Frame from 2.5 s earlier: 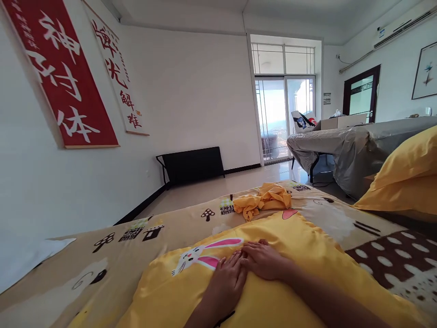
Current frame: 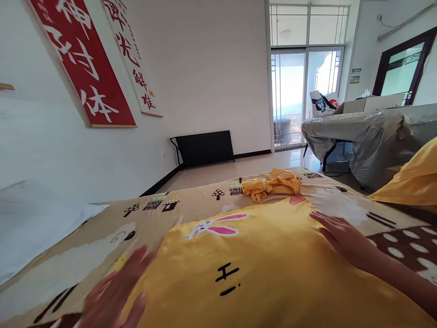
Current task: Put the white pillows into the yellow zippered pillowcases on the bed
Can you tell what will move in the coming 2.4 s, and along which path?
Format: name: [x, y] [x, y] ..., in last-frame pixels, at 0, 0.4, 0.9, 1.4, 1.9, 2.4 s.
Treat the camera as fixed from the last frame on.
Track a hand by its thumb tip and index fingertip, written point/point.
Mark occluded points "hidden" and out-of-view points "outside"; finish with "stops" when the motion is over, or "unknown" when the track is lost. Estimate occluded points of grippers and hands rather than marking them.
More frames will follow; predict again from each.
left hand: [150, 288]/[156, 249] [241, 216]/[243, 214] [244, 220]/[244, 218] stops
right hand: [321, 229]/[310, 215] [244, 217]/[243, 219] [246, 220]/[246, 220] stops

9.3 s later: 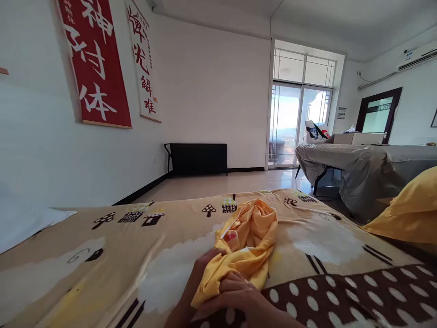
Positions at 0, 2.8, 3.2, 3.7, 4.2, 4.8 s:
yellow zippered pillowcase: [244, 248] [207, 281] [211, 285] [210, 282] [206, 293] [213, 293]
left hand: [224, 259]/[226, 255] [254, 304]/[248, 305] [218, 245]/[211, 264] [212, 243]/[205, 260] [216, 247]/[209, 266] [217, 271]/[210, 272]

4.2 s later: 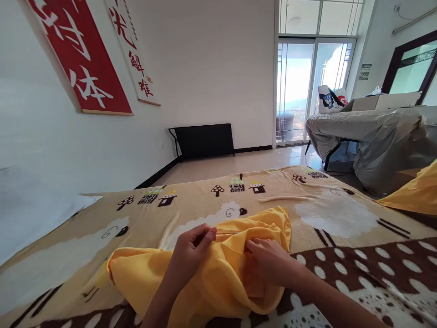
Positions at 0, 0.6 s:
left hand: [217, 229]/[212, 246] [220, 250]/[215, 250]
right hand: [251, 269]/[247, 263] [278, 219]/[280, 226]

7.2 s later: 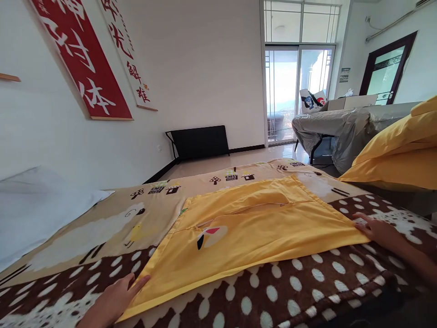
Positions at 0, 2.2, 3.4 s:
left hand: [148, 272]/[133, 289] [186, 245]/[188, 239] [210, 228]/[208, 229]

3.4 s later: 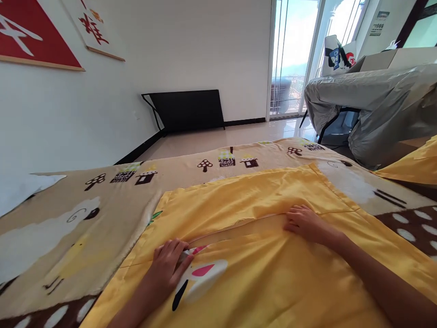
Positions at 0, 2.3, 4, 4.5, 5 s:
yellow zippered pillowcase: [249, 251] [250, 229] [248, 224] [250, 229] [247, 225]
right hand: [284, 225]/[291, 227] [296, 178]/[296, 170] [301, 172]/[300, 172] [304, 169]/[303, 170] [304, 168]/[303, 168]

